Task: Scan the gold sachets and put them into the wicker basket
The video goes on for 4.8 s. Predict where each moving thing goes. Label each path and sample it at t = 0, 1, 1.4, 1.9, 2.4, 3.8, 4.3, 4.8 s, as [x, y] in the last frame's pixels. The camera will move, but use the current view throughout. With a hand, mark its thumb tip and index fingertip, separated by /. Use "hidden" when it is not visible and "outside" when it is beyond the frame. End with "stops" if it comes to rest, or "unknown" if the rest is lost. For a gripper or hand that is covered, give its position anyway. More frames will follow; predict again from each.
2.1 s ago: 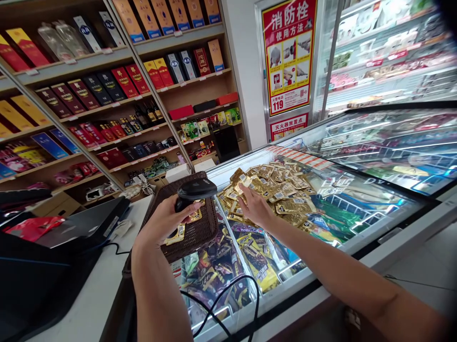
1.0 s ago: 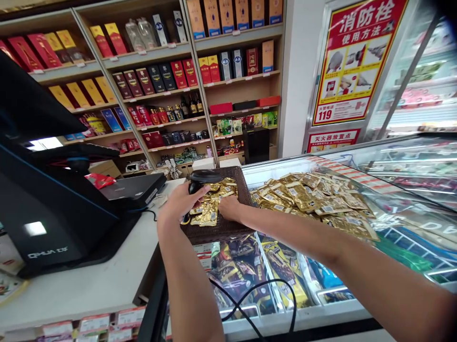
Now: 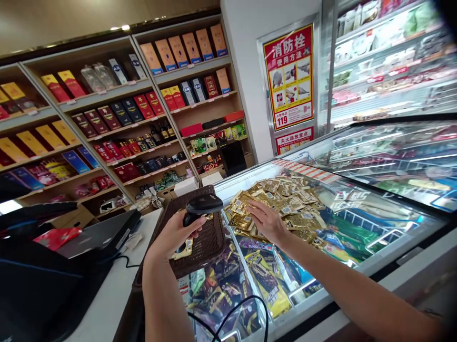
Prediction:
black barcode scanner: [202, 206] [204, 206] [189, 210] [161, 222] [159, 219] [213, 206] [216, 205] [181, 210]
gold sachet: hidden hidden hidden hidden [190, 240] [260, 205] [259, 201] hidden
left hand: [208, 218]/[200, 225] [211, 217]/[200, 224] [198, 221]/[185, 228] [173, 228]/[162, 238] [168, 224]/[162, 234] [221, 219]/[210, 224] [222, 217]/[214, 222] [190, 221]/[179, 229]

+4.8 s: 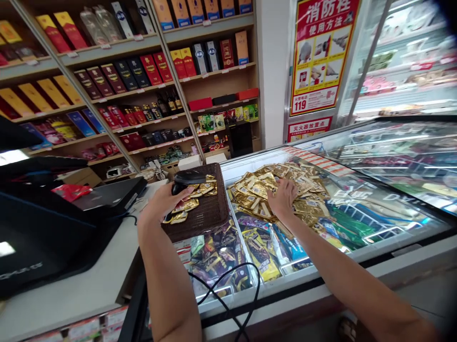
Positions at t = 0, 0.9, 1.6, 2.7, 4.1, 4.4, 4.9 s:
black barcode scanner: [188, 179] [157, 181] [176, 174] [182, 178] [151, 182] [162, 178] [192, 172]
gold sachet: hidden [188, 191] [212, 176] [248, 166] hidden hidden hidden
gold sachet: hidden hidden hidden hidden hidden [207, 198] [226, 173]
left hand: [196, 190]/[185, 196] [167, 187]/[162, 196] [184, 183]/[175, 193] [191, 186]/[181, 193] [161, 187]/[158, 193] [172, 185]/[166, 191] [197, 185]/[189, 190]
right hand: [269, 188]/[274, 182] [193, 190]/[193, 187] [215, 181]/[216, 180] [248, 167]/[252, 160] unknown

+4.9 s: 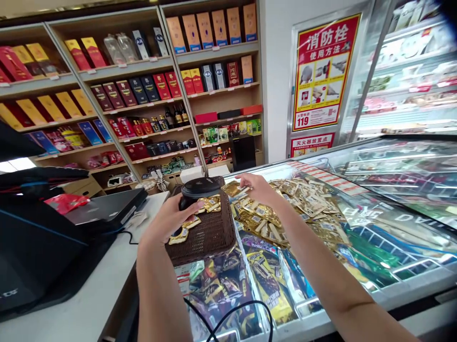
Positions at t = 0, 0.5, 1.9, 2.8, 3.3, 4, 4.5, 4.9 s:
black barcode scanner: [200, 188] [203, 187] [183, 188] [158, 195] [171, 189] [209, 197] [211, 197] [206, 196]
gold sachet: [235, 188] [259, 183] hidden hidden hidden hidden hidden hidden
gold sachet: hidden hidden hidden [190, 224] [220, 207] [241, 186] [246, 191] hidden
left hand: [205, 203]/[196, 208] [211, 202]/[200, 206] [191, 200]/[182, 208] [169, 202]/[162, 211] [179, 200]/[175, 208] [214, 211]/[204, 216] [217, 211]/[205, 215] [211, 209]/[200, 216]
right hand: [247, 191]/[239, 188] [260, 170]/[262, 176] [276, 188]/[277, 184] [192, 229]/[194, 218] [228, 196]/[225, 198] [243, 180]/[243, 175] [247, 182]/[246, 179] [278, 183]/[277, 179]

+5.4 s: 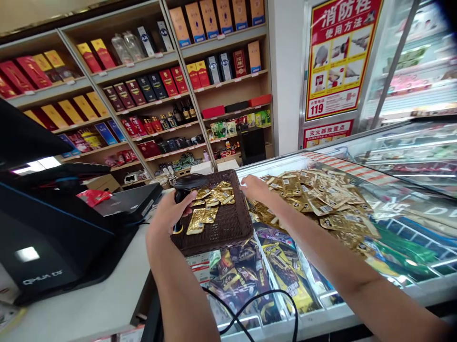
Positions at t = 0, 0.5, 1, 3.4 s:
black barcode scanner: [189, 183] [186, 185] [196, 182] [177, 191]
gold sachet: [224, 194] [229, 189] [235, 182] hidden
left hand: [200, 191]/[191, 199] [195, 192]/[189, 200] [204, 193]/[196, 199] [189, 200]/[180, 206]

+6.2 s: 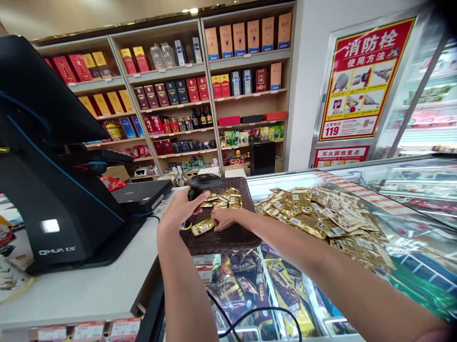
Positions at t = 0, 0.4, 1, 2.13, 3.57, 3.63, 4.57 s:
black barcode scanner: [204, 183] [209, 181] [233, 184] [225, 186] [232, 181] [238, 181] [246, 187]
gold sachet: [203, 227] [207, 226] [286, 183] hidden hidden hidden hidden
left hand: [213, 192]/[203, 199] [218, 189]/[208, 197] [238, 195]/[225, 201] [232, 197]/[220, 201] [238, 192]/[225, 197] [244, 194]/[232, 198] [254, 199]/[241, 202]
right hand: [218, 232]/[216, 225] [215, 230]/[213, 220] [281, 185]/[281, 187] [309, 194]/[305, 192] [281, 210]/[272, 207] [285, 211]/[276, 206] [309, 199]/[301, 197]

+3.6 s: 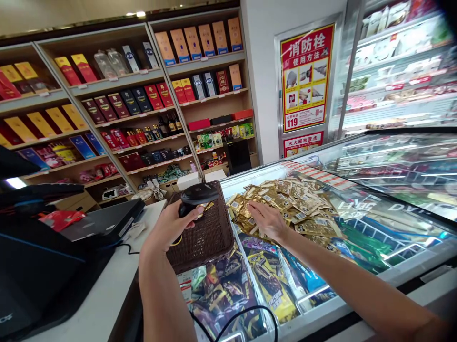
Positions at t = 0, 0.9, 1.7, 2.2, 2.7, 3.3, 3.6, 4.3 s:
black barcode scanner: [198, 196] [208, 200] [164, 206] [167, 203] [202, 205] [219, 212] [219, 211] [166, 207]
gold sachet: hidden hidden [197, 214] [206, 204] [253, 204] [255, 208] [254, 209] hidden
left hand: [204, 209]/[196, 214] [215, 211]/[206, 215] [174, 213]/[167, 220] [178, 210]/[172, 217] [206, 220]/[198, 224] [224, 227]/[216, 228] [223, 227]/[215, 227] [177, 213]/[169, 221]
right hand: [253, 212]/[245, 209] [272, 195]/[267, 194] [197, 218]/[202, 218] [207, 194]/[208, 198] [251, 192]/[255, 200] [250, 195]/[256, 203] [249, 196]/[254, 207] [220, 203]/[221, 204]

